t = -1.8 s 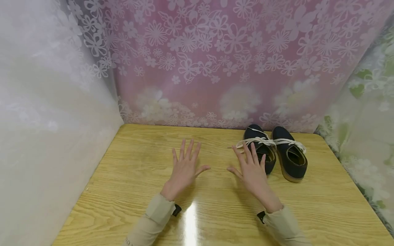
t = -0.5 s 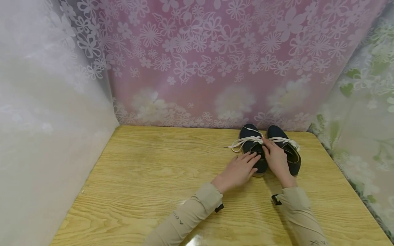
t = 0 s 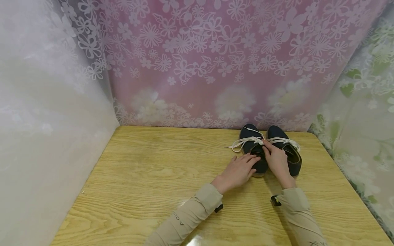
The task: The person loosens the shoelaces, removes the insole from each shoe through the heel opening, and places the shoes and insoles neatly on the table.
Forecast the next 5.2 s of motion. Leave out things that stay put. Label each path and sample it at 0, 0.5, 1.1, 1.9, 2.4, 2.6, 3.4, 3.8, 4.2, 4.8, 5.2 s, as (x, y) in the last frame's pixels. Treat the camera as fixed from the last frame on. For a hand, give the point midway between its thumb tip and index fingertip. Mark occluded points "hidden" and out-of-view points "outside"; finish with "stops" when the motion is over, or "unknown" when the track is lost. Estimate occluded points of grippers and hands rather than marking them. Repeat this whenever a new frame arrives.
dark navy lace-up shoe: (253, 149) (252, 150) (250, 153) (246, 158) (246, 159) (246, 158) (243, 161) (239, 164) (235, 167) stops
white shoelace: (251, 140) (250, 141) (249, 144) (245, 149) (245, 150) (245, 150) (244, 153) (242, 157) (239, 161) stops
left hand: (262, 163) (259, 164) (254, 166) (242, 168) (247, 160) (247, 162) (242, 164) (234, 165) (229, 166) (234, 166) (233, 166)
right hand: (267, 143) (266, 144) (263, 148) (256, 157) (259, 147) (258, 148) (255, 152) (251, 158) (250, 164) (249, 153) (248, 154)

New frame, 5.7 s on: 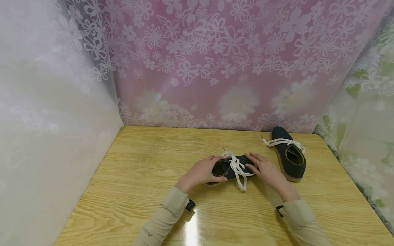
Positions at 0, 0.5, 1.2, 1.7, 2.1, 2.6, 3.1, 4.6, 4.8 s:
dark navy lace-up shoe: (232, 169) (227, 171) (223, 173) (220, 176) (218, 177) stops
white shoelace: (236, 166) (230, 169) (224, 171) (221, 174) (217, 176) (215, 177) stops
left hand: (229, 168) (222, 169) (216, 170) (213, 171) (211, 172) (209, 173) (209, 173) (214, 171) (212, 169)
right hand: (249, 160) (247, 167) (242, 172) (240, 176) (237, 178) (228, 175) (225, 174) stops

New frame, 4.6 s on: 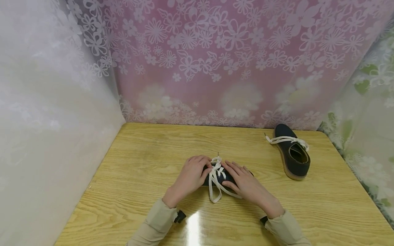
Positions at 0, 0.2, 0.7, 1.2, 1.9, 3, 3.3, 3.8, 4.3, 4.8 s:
left hand: (216, 168) (214, 167) (209, 161) (211, 164) (212, 163) (215, 168) (213, 161) (214, 159) (215, 168) (213, 163)

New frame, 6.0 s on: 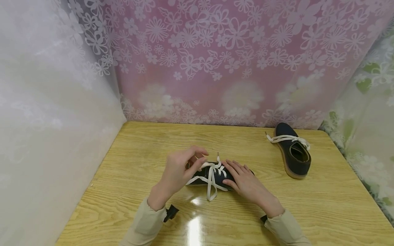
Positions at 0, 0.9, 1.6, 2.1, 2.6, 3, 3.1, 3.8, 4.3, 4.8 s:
left hand: (212, 156) (215, 168) (209, 142) (217, 159) (219, 166) (222, 165) (224, 165) (218, 165) (219, 166) (216, 158)

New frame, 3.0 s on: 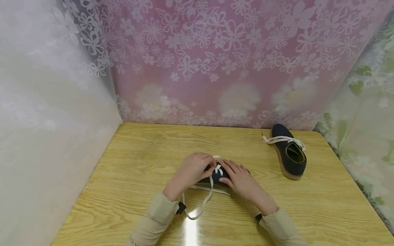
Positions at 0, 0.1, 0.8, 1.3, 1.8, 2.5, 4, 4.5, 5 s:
left hand: (219, 167) (221, 166) (215, 166) (217, 167) (214, 159) (210, 154) (204, 149) (211, 166) (208, 148)

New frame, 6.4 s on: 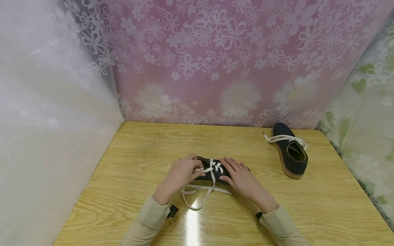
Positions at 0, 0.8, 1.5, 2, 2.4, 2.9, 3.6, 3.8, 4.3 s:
white shoelace: (211, 175) (215, 189) (216, 186) (212, 181) stops
left hand: (209, 171) (227, 173) (218, 169) (211, 149) (216, 152) (215, 174) (217, 151) (215, 168) (213, 167)

